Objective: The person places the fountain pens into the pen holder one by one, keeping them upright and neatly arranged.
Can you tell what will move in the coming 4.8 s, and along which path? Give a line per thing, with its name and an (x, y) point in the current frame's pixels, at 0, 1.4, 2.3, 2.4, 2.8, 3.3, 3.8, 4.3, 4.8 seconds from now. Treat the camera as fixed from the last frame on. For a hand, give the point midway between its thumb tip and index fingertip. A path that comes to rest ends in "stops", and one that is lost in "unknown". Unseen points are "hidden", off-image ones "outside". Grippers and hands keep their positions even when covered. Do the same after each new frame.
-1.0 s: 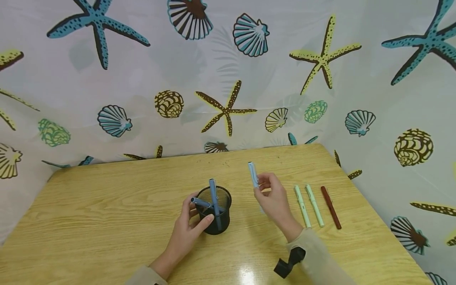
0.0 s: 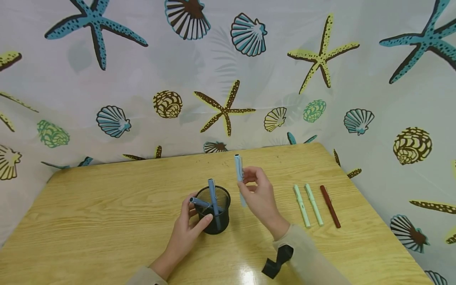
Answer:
light blue fountain pen: (241, 180) (224, 183) (220, 198) (206, 210) stops
right hand: (227, 173) (214, 175) (214, 184) (214, 185) (217, 183) (222, 183) (230, 183) (237, 183) (248, 179)

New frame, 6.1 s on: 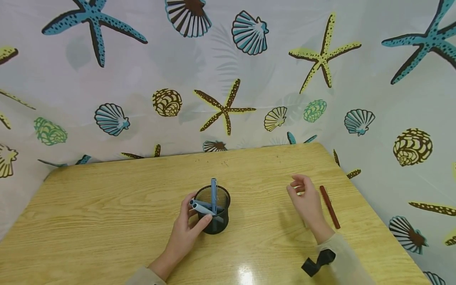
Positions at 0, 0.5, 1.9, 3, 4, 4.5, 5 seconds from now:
mint green fountain pen: (302, 206) (302, 206) (300, 206) (299, 202) (295, 195) (288, 188) (282, 185)
right hand: (272, 177) (277, 181) (279, 191) (279, 189) (274, 184) (269, 179) (263, 177)

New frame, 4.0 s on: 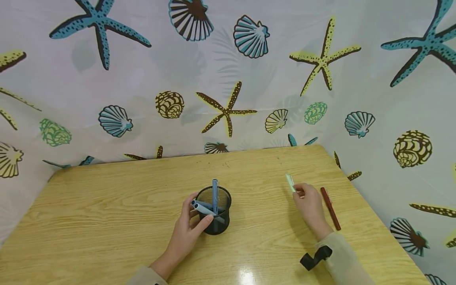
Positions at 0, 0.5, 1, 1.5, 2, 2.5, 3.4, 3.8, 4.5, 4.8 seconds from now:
mint green fountain pen: (296, 196) (289, 189) (283, 186) (273, 184) (265, 183) (252, 180) (235, 178) (231, 179) (225, 184) (226, 188)
right hand: (275, 185) (270, 180) (264, 178) (255, 177) (249, 176) (238, 174) (223, 172) (220, 173) (216, 180) (217, 184)

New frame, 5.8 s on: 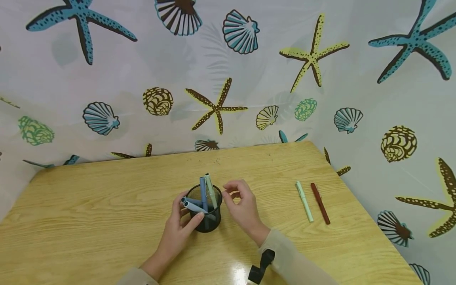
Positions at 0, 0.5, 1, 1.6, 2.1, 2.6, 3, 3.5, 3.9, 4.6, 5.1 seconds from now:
right hand: (212, 185) (217, 184) (221, 184) (224, 183) (230, 183) (236, 182) (243, 180) (253, 177) (257, 176) (265, 177) (269, 178)

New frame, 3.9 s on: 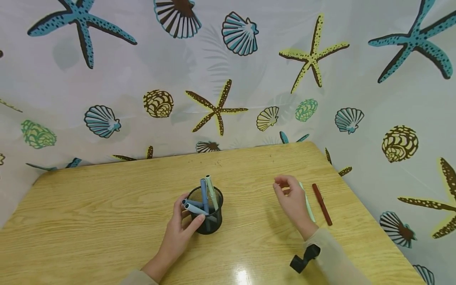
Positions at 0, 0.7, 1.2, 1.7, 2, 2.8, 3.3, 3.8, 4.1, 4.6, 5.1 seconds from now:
right hand: (258, 177) (265, 178) (270, 179) (272, 182) (275, 183) (280, 186) (283, 187) (285, 190) (284, 189) (285, 189) (282, 186)

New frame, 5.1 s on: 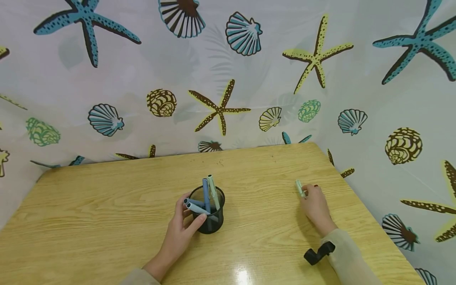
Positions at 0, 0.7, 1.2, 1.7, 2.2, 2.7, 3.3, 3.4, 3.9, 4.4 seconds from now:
mint green fountain pen: (305, 199) (300, 194) (297, 190) (294, 189) (290, 186) (284, 183) (276, 181) (275, 181) (266, 178) (255, 176)
right hand: (283, 187) (279, 183) (275, 181) (273, 181) (270, 179) (266, 177) (259, 175) (258, 175) (250, 173) (240, 171)

